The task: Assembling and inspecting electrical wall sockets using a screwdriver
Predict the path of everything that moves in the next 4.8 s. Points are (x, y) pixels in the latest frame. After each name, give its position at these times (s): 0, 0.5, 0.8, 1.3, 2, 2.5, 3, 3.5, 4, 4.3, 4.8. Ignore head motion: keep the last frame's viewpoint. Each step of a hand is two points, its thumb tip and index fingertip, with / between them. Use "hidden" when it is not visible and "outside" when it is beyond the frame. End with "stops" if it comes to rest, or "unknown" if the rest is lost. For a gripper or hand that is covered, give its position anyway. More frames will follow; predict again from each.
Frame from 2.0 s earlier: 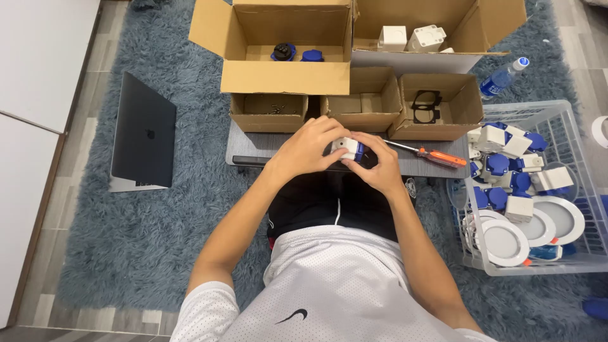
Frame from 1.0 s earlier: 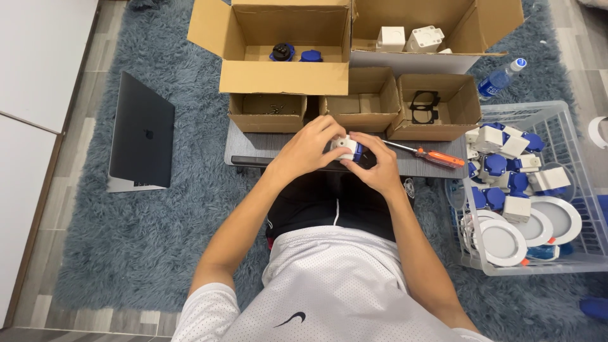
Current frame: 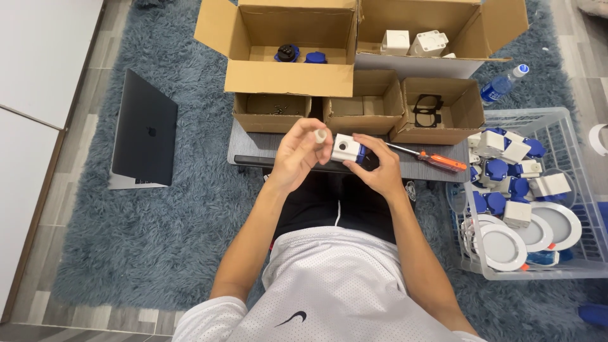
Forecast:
small round white cap: (320, 136) (327, 145) (323, 145) (334, 139) (321, 132) (329, 132) (322, 139) (333, 122) hidden hidden hidden
left hand: (313, 135)/(323, 127) (330, 153)/(321, 141) (319, 140)/(334, 139) (330, 139)/(342, 126) (312, 123)/(326, 124) (329, 139)/(323, 125) (326, 144)/(324, 127) (339, 128)/(331, 118) (352, 136)/(352, 125) (357, 160)/(357, 137) (353, 158)/(352, 139)
right hand: (345, 162)/(354, 138) (345, 162)/(355, 139) (345, 162)/(354, 139) (344, 162)/(356, 139) (345, 161)/(355, 139) (344, 161)/(354, 139) (344, 162)/(354, 139) (344, 161)/(354, 139) (344, 161)/(355, 139) (347, 162)/(355, 139) (431, 169)/(447, 155)

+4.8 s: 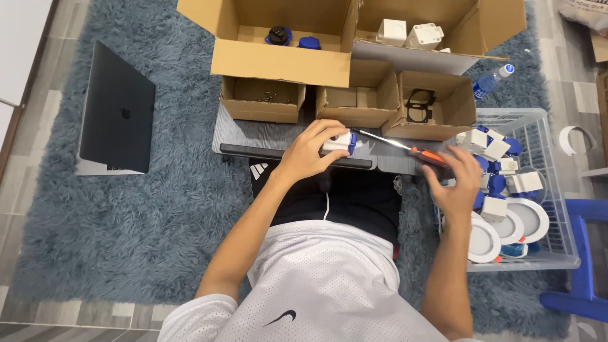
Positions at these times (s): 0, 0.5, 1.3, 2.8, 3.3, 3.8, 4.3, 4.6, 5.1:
orange-handled screwdriver: (409, 148) (416, 153) (416, 168) (409, 173) stops
right hand: (423, 165)/(439, 152) (434, 168)/(448, 158) (452, 177)/(452, 172) (434, 173)/(431, 170) (442, 169)/(430, 170) (433, 177)/(435, 169) (433, 177)/(435, 170) (428, 180)/(438, 167) (429, 180)/(437, 171)

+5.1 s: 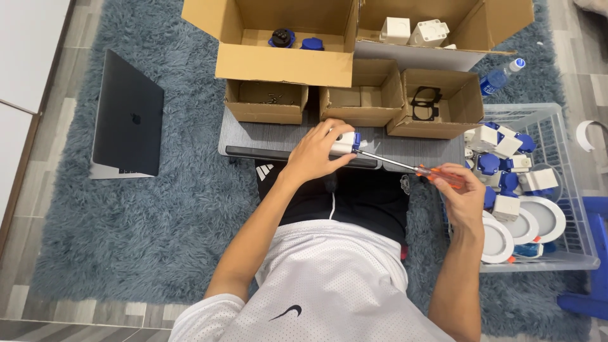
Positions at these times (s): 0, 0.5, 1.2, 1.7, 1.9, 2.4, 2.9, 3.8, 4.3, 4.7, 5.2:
orange-handled screwdriver: (415, 169) (414, 169) (417, 168) (419, 161) (414, 163) (416, 164) (418, 163) (427, 163) (437, 157) (443, 150) (432, 151)
left hand: (352, 158)/(353, 130) (352, 158)/(353, 131) (353, 158)/(353, 131) (353, 153)/(350, 127) (352, 156)/(350, 131) (350, 155)/(348, 131) (351, 157)/(347, 134) (356, 150)/(357, 134) (310, 101)/(312, 102) (309, 104)/(301, 110) (356, 156)/(352, 129)
right hand: (435, 179)/(443, 170) (438, 176)/(441, 168) (440, 177)/(445, 168) (433, 171)/(442, 157) (436, 169)/(438, 156) (430, 177)/(445, 157) (441, 168)/(447, 157) (457, 168)/(455, 163) (472, 166)/(467, 159) (473, 170)/(470, 157) (480, 161)/(476, 156)

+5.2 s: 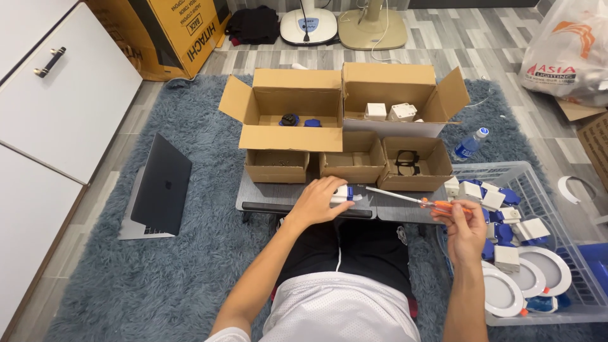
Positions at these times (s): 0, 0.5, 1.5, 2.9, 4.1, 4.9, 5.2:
orange-handled screwdriver: (418, 200) (419, 208) (412, 209) (407, 215) stops
left hand: (351, 204)/(346, 182) (356, 216)/(352, 193) (354, 209)/(356, 191) stops
right hand: (459, 206)/(456, 202) (456, 210)/(453, 208) (447, 209)/(446, 207) (441, 205)/(429, 209) (431, 213)/(428, 209) (432, 215)/(429, 215) (428, 222)/(432, 215)

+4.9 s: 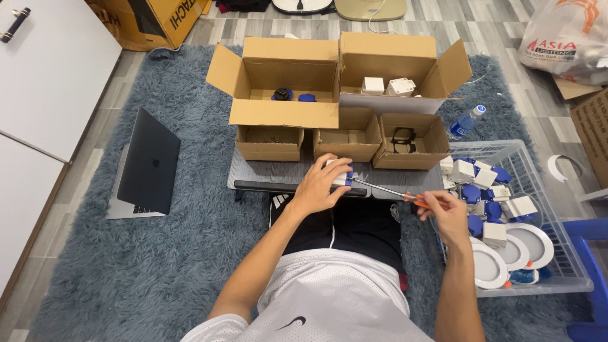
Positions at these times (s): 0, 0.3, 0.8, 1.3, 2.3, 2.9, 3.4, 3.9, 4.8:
white and blue wall socket: (342, 178) (341, 178) (341, 178) (342, 178) (344, 178) (286, 202) (322, 175) (337, 176) (336, 174)
orange-handled screwdriver: (404, 195) (405, 193) (405, 193) (404, 195) (406, 194) (343, 196) (386, 178) (404, 194) (406, 195)
left hand: (349, 188)/(351, 171) (349, 188)/(351, 171) (349, 188)/(351, 171) (349, 189)/(351, 171) (351, 188)/(354, 167) (293, 205)/(292, 190) (326, 180)/(330, 164) (343, 181)/(347, 166) (332, 170)/(336, 168)
right hand: (426, 193)/(423, 193) (422, 201)/(426, 193) (423, 197)/(425, 191) (426, 195)/(422, 194) (420, 202)/(424, 189) (361, 192)/(358, 188) (399, 190)/(406, 173) (423, 198)/(425, 193) (427, 204)/(429, 197)

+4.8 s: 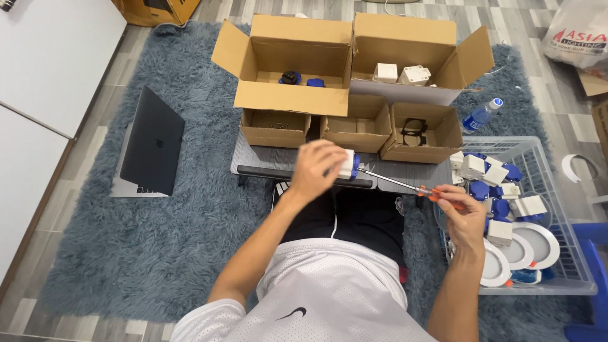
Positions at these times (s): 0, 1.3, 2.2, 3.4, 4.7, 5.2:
left hand: (343, 160)/(347, 158) (354, 174)/(353, 152) (356, 174)/(356, 163) (354, 175)/(361, 164) stops
right hand: (438, 200)/(441, 193) (467, 191)/(465, 189) (459, 187)/(460, 185) (441, 190)/(440, 189) (442, 184)/(432, 184) (428, 196)/(437, 182)

